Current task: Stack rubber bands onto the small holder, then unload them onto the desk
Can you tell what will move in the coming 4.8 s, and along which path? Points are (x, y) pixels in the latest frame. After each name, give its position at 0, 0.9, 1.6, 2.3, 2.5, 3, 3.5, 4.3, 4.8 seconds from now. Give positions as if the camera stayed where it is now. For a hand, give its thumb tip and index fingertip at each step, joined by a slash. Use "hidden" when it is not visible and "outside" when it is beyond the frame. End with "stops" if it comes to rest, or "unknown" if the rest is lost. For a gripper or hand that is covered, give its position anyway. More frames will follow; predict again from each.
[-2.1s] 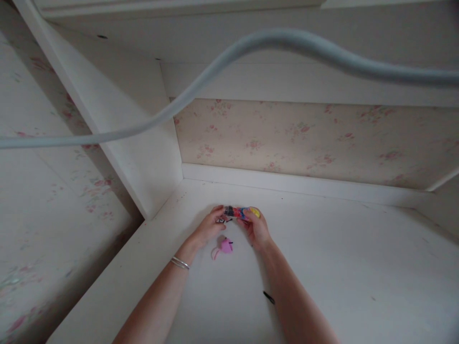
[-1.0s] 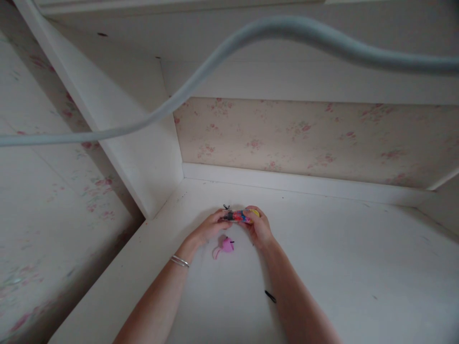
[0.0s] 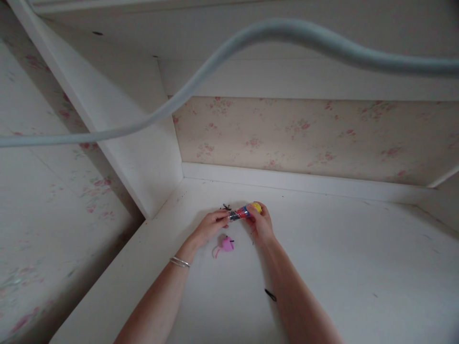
left hand: (231, 220)/(235, 219) (228, 213)/(225, 212) (225, 210)/(227, 210) (228, 220)/(233, 212) (230, 225)/(237, 211) (228, 225)/(237, 215) (231, 222)/(239, 212) (229, 220)/(235, 208) (228, 226)/(238, 219)

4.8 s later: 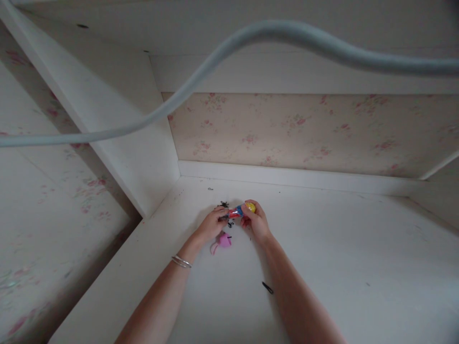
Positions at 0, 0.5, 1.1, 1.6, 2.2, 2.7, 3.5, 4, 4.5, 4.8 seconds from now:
clear tube holder of colorful rubber bands: (241, 210) (243, 209) (243, 209) (243, 207) (248, 204) (243, 207) (241, 211) (245, 209) (247, 206) (248, 205)
left hand: (225, 222)/(235, 215) (226, 220)/(234, 214) (230, 217)/(233, 216) (229, 212)/(231, 211) (224, 210)/(223, 207) (229, 222)/(230, 204) (231, 226)/(236, 216) (230, 220)/(234, 214) (227, 209)/(226, 211) (227, 210)/(224, 211)
right hand: (243, 205)/(245, 203) (248, 203)/(249, 200) (247, 204)/(249, 201) (247, 203)/(250, 199) (254, 200)/(257, 198) (247, 203)/(248, 203) (244, 207)/(245, 203) (249, 204)/(251, 201) (251, 203)/(255, 199) (252, 203)/(255, 199)

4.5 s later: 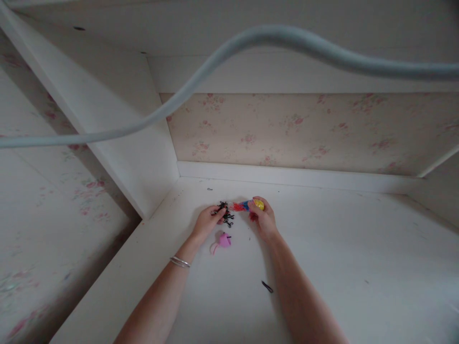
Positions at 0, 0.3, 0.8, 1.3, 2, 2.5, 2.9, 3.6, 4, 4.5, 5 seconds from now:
clear tube holder of colorful rubber bands: (247, 205) (248, 205) (244, 206) (240, 212) (242, 210) (242, 208) (241, 214) (242, 211) stops
left hand: (226, 209)/(225, 211) (226, 210)/(224, 211) (230, 222)/(233, 207) (231, 229)/(236, 219) (230, 221)/(230, 217) (232, 222)/(231, 209) (236, 231)/(236, 223) (235, 223)/(233, 219) (234, 222)/(231, 216) (233, 219)/(229, 213) (230, 217)/(228, 212)
right hand: (250, 203)/(254, 199) (251, 203)/(254, 198) (247, 205)/(251, 200) (238, 214)/(240, 207) (244, 208)/(247, 202) (244, 209)/(247, 202) (238, 216)/(241, 208) (241, 212)/(243, 205) stops

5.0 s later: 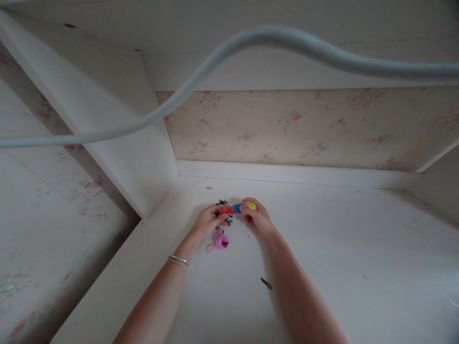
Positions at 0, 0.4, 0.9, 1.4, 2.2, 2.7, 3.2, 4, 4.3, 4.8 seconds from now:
left hand: (229, 215)/(227, 210) (228, 213)/(226, 210) (224, 210)/(220, 204) (222, 208)/(223, 209) (229, 219)/(227, 205) (233, 224)/(235, 214) (229, 216)/(226, 208) (232, 221)/(232, 214) (229, 219)/(231, 213) (227, 220)/(227, 213)
right hand: (241, 207)/(244, 201) (242, 206)/(245, 201) (246, 203)/(252, 195) (247, 203)/(249, 198) (245, 205)/(248, 198) (240, 211)/(243, 203) (244, 206)/(247, 200) stops

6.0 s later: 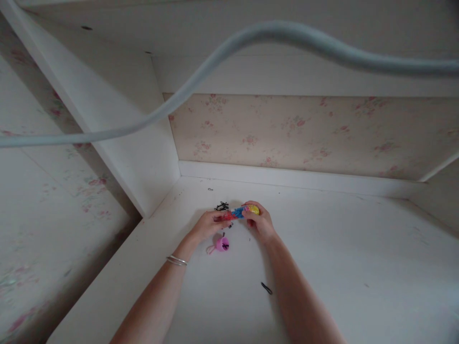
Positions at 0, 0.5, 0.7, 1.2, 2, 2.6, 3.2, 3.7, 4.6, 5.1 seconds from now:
clear tube holder of colorful rubber bands: (242, 211) (243, 210) (245, 209) (245, 209) (243, 209) (240, 213) (243, 210) (246, 208) (243, 208) (249, 199)
left hand: (232, 224)/(233, 218) (231, 221)/(228, 218) (230, 220)/(225, 217) (227, 212)/(225, 213) (230, 228)/(233, 209) (232, 227)/(234, 218) (230, 220)/(229, 216) (230, 222)/(230, 208) (231, 219)/(231, 214) (225, 219)/(228, 211)
right hand: (243, 212)/(246, 205) (244, 211)/(247, 204) (246, 209)/(249, 203) (248, 207)/(251, 202) (243, 210)/(246, 204) (240, 214)/(241, 207) (245, 210)/(247, 204) (247, 209)/(250, 202) (247, 206)/(252, 199) (248, 200)/(257, 188)

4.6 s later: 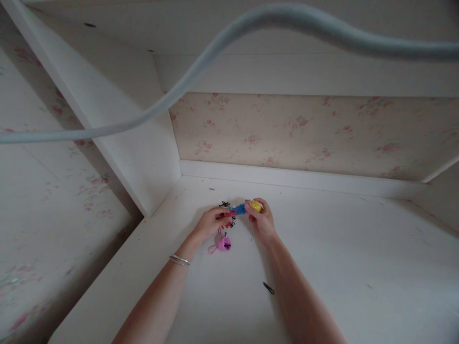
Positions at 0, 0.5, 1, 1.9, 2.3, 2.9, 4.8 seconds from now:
clear tube holder of colorful rubber bands: (245, 207) (250, 199) (245, 199) (243, 202) (244, 203) (252, 200) (249, 200)
left hand: (232, 219)/(232, 213) (226, 219)/(230, 211) (227, 213)/(232, 211) (231, 213)/(233, 214) (230, 210)/(233, 211) (229, 215)/(227, 214) (226, 209)/(225, 205)
right hand: (248, 206)/(254, 199) (250, 200)/(259, 188) (248, 197)/(254, 186) (249, 197)/(252, 188) (251, 197)/(253, 192) (261, 196)/(264, 190) (251, 201)/(259, 187)

